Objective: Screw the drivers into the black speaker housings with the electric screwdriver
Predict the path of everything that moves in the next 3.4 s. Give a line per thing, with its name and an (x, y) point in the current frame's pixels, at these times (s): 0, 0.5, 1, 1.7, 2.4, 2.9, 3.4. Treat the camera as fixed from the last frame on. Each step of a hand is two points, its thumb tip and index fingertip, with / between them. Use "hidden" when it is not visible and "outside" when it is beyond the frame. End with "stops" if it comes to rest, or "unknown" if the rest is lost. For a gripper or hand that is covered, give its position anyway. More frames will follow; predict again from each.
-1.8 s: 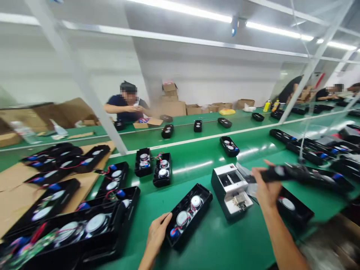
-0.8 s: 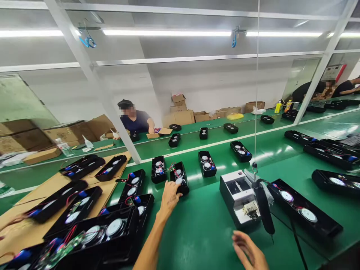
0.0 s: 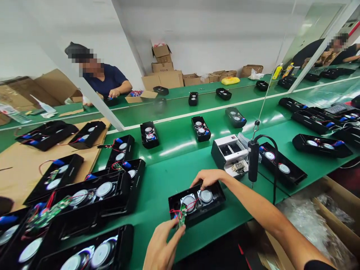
black electric screwdriver: (253, 161) (253, 161) (253, 161) (253, 161) (253, 161) (251, 159) (277, 163)
black speaker housing with two drivers: (197, 202) (194, 196) (196, 200) (197, 193) (196, 192) (198, 199) (198, 197)
left hand: (172, 234)/(184, 227) (184, 208)/(186, 206) (189, 221)/(188, 214) (193, 214)/(192, 210) (192, 211)/(191, 207) (194, 217)/(191, 214) (191, 208)/(192, 211)
right hand: (202, 191)/(191, 189) (192, 214)/(188, 204) (200, 212)/(198, 216) (198, 211)/(194, 205) (193, 207)/(189, 205) (250, 157)/(258, 149) (257, 161)/(261, 157)

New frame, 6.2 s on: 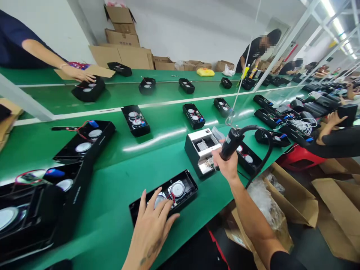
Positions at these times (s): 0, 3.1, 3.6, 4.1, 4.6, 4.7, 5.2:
black electric screwdriver: (231, 144) (222, 158) stops
black speaker housing with two drivers: (166, 198) (183, 116) stops
black speaker housing with two drivers: (85, 141) (107, 133) (127, 180) (166, 221) (164, 212) stops
left hand: (175, 209)/(173, 204) (129, 140)/(121, 134) (140, 187)/(141, 188) unknown

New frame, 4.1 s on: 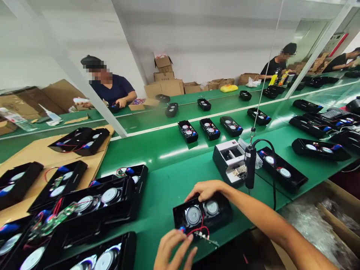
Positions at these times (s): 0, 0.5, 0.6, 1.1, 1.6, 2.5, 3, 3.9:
black electric screwdriver: (250, 167) (250, 167) (250, 167) (250, 167) (250, 167) (250, 167) (250, 167) (265, 173)
black speaker housing with two drivers: (202, 212) (201, 208) (201, 208) (202, 207) (204, 211) (204, 198) (204, 197) (198, 208)
right hand: (201, 201)/(184, 204) (220, 240)/(214, 228) (210, 234)/(209, 226) (203, 221)/(203, 225) (208, 224)/(202, 231) (201, 216)/(194, 209) (201, 216)/(193, 208) (250, 173)/(253, 170)

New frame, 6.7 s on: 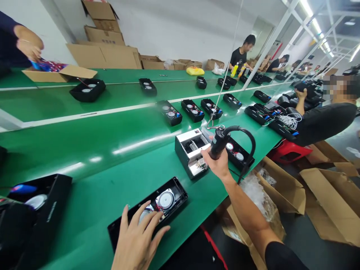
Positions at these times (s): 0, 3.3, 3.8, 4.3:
black electric screwdriver: (218, 143) (205, 162) stops
black speaker housing with two drivers: (151, 214) (120, 125) stops
black speaker housing with two drivers: hidden outside outside (101, 179)
left hand: (164, 222)/(162, 214) (94, 127)/(84, 125) unknown

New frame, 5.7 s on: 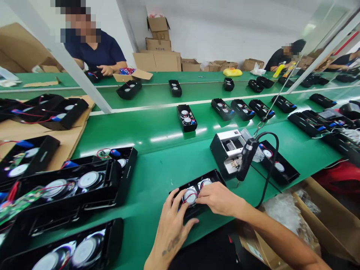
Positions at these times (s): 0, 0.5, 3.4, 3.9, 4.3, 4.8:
black electric screwdriver: (247, 159) (247, 159) (222, 187) (220, 191) (221, 193) (220, 205)
left hand: (192, 212)/(191, 203) (193, 210)/(197, 206) (197, 203)/(199, 198) (195, 201)/(202, 193) stops
right hand: (204, 200)/(197, 204) (204, 210)/(199, 210) (194, 198)/(200, 179) (191, 199)/(196, 184) (191, 199)/(196, 192) (187, 207)/(189, 203)

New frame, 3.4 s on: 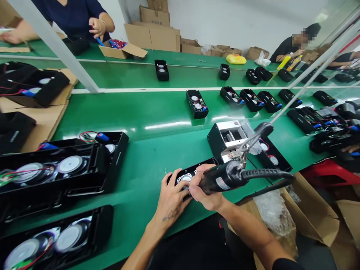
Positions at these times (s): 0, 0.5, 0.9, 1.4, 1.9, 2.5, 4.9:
black electric screwdriver: (219, 178) (217, 183) (217, 185) (215, 196) (280, 158) (266, 162) (237, 153)
black speaker housing with two drivers: (191, 177) (191, 177) (192, 177) (194, 177) (188, 181) (188, 182) (167, 107)
left hand: (190, 192)/(193, 188) (188, 191)/(196, 183) (189, 191)/(195, 185) (188, 192)/(195, 185) (180, 195)/(182, 194) (198, 189)/(198, 186) (158, 102)/(154, 100)
right hand: (189, 189)/(196, 170) (185, 190)/(192, 175) (185, 190)/(192, 184) (180, 196)/(182, 194) (249, 152)/(255, 142) (247, 160)/(253, 150) unknown

